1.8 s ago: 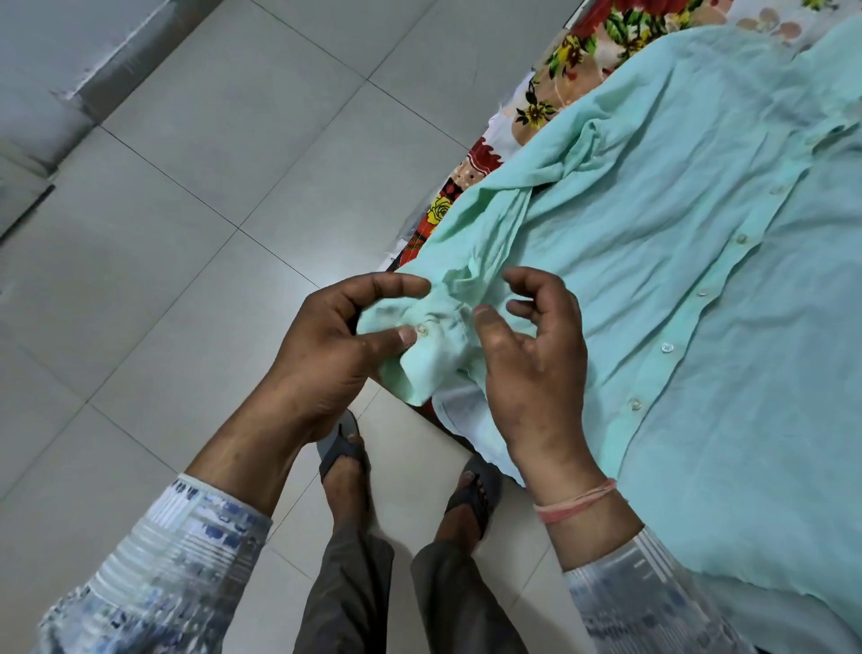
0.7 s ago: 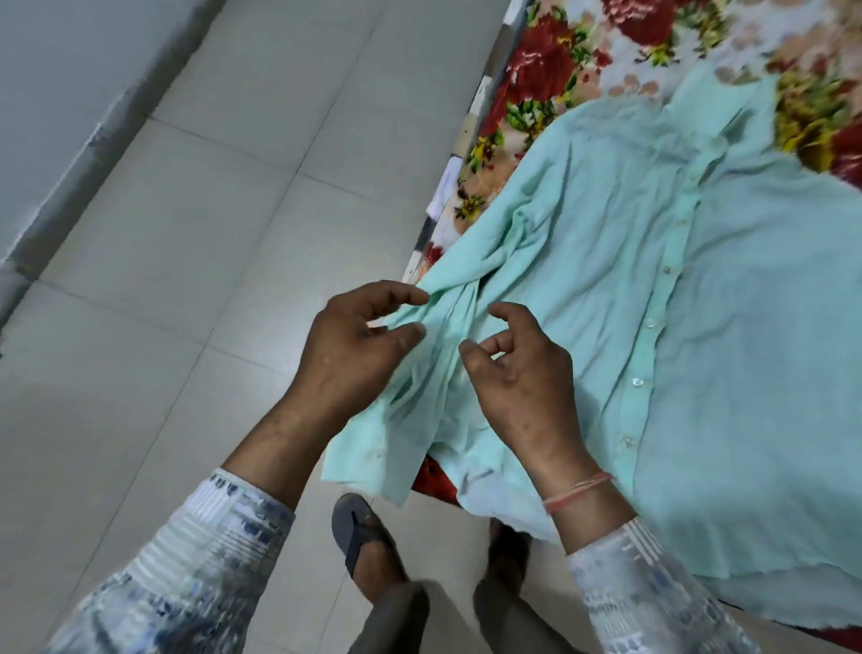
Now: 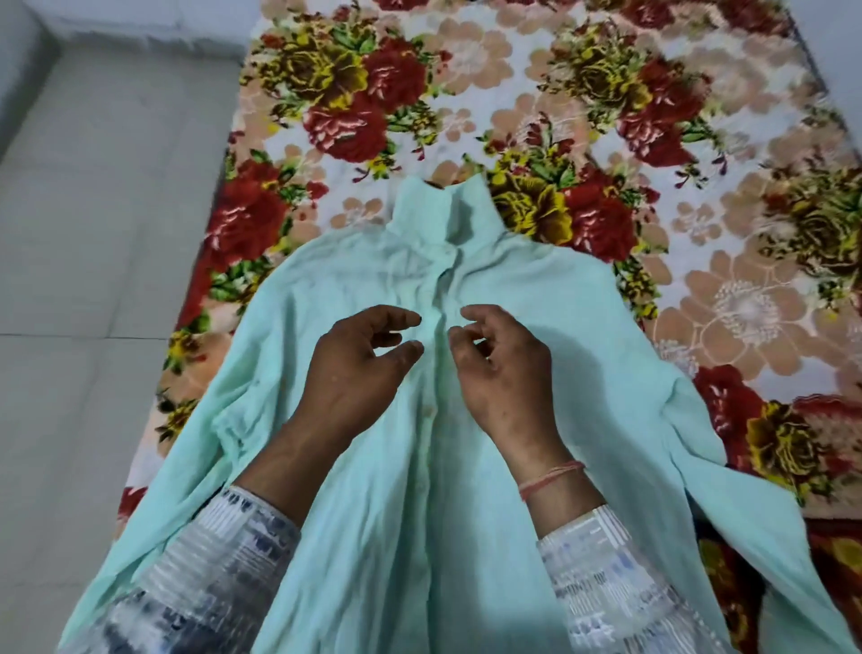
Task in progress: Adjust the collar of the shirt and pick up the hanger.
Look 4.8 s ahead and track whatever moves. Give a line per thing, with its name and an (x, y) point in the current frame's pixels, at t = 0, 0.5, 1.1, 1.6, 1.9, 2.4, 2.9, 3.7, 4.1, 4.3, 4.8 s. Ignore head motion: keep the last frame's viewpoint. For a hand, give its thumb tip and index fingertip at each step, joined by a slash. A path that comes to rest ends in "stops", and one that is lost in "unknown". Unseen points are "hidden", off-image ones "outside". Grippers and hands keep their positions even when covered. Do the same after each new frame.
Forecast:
mint green button-up shirt: (431, 452) (431, 452) (430, 404) (428, 403) (428, 426) (431, 420) (430, 416) (472, 293) hidden hidden hidden
black plastic hanger: hidden (453, 209) (455, 216) (448, 217) (447, 256) (455, 253) (464, 253) outside hidden hidden hidden
left hand: (416, 343)/(419, 320) (447, 210)/(442, 190) (437, 185)/(425, 207) (403, 186)/(415, 195) (387, 242)/(396, 224) (459, 203)/(443, 205) (459, 220)/(453, 210) outside unknown
right hand: (457, 330)/(462, 313) (478, 197)/(476, 176) (485, 198)/(496, 194) (486, 193)/(462, 200) (502, 242)/(499, 227) (502, 217)/(481, 219) (525, 226)/(515, 221) outside unknown

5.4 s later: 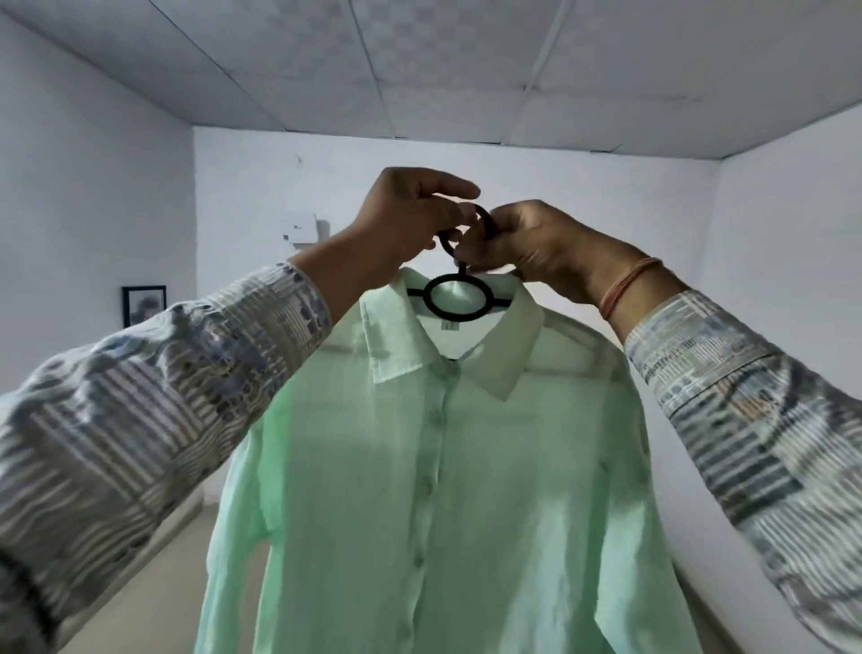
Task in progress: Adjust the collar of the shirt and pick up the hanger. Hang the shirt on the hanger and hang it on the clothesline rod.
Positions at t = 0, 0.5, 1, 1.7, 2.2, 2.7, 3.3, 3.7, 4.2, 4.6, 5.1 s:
mint green button-up shirt: (431, 499) (411, 483) (354, 539) (277, 587) (271, 600) (441, 603) (520, 643) (442, 639) (393, 565) (459, 608) hidden
black plastic hanger: (458, 305) (431, 250) (386, 276) (345, 321) (353, 315) (484, 297) (519, 330) (478, 341) (453, 359) (538, 410) hidden
left hand: (466, 215)/(470, 200) (429, 171)/(428, 179) (381, 189)/(387, 197) (342, 215)/(358, 222) (344, 190)/(361, 203) (383, 290)/(392, 273) (453, 218)/(453, 249) (470, 231)/(464, 248) (441, 304)/(438, 317) (528, 360)/(538, 361) unknown
right hand: (456, 256)/(460, 251) (463, 266)/(480, 253) (482, 310)/(483, 318) (403, 334)/(412, 334) (351, 287)/(399, 306) (480, 220)/(505, 198) (503, 230)/(505, 244) (459, 233)/(471, 245) (458, 268)/(459, 266) (538, 301)/(546, 297) unknown

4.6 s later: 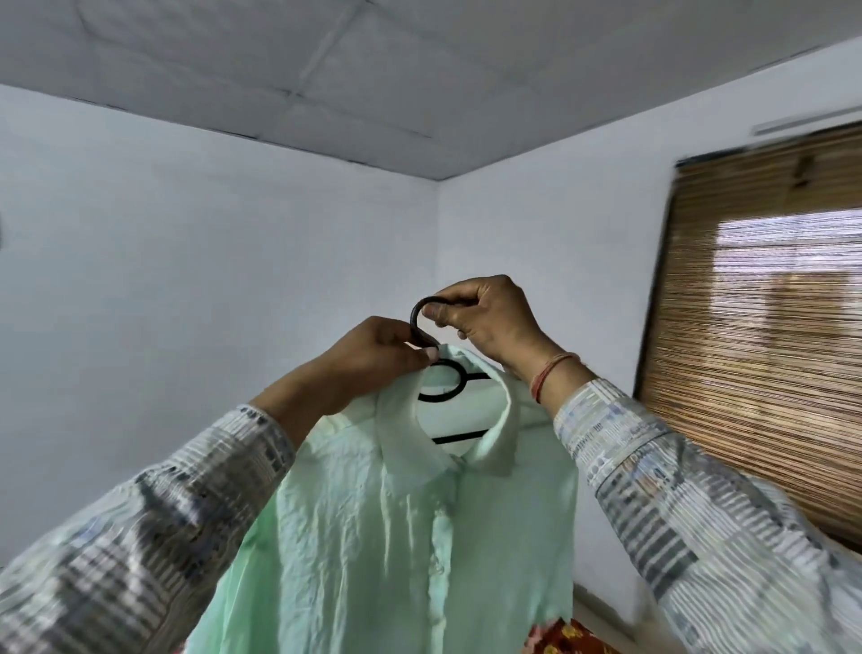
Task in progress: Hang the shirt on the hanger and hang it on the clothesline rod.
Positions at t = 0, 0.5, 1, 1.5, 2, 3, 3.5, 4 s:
mint green button-up shirt: (424, 539) (751, 646) outside hidden hidden hidden hidden hidden
black plastic hanger: (442, 387) (814, 432) outside hidden hidden hidden hidden hidden
left hand: (432, 354)/(436, 354) (821, 443)/(824, 400) outside unknown
right hand: (427, 312)/(430, 308) (834, 335)/(851, 328) unknown

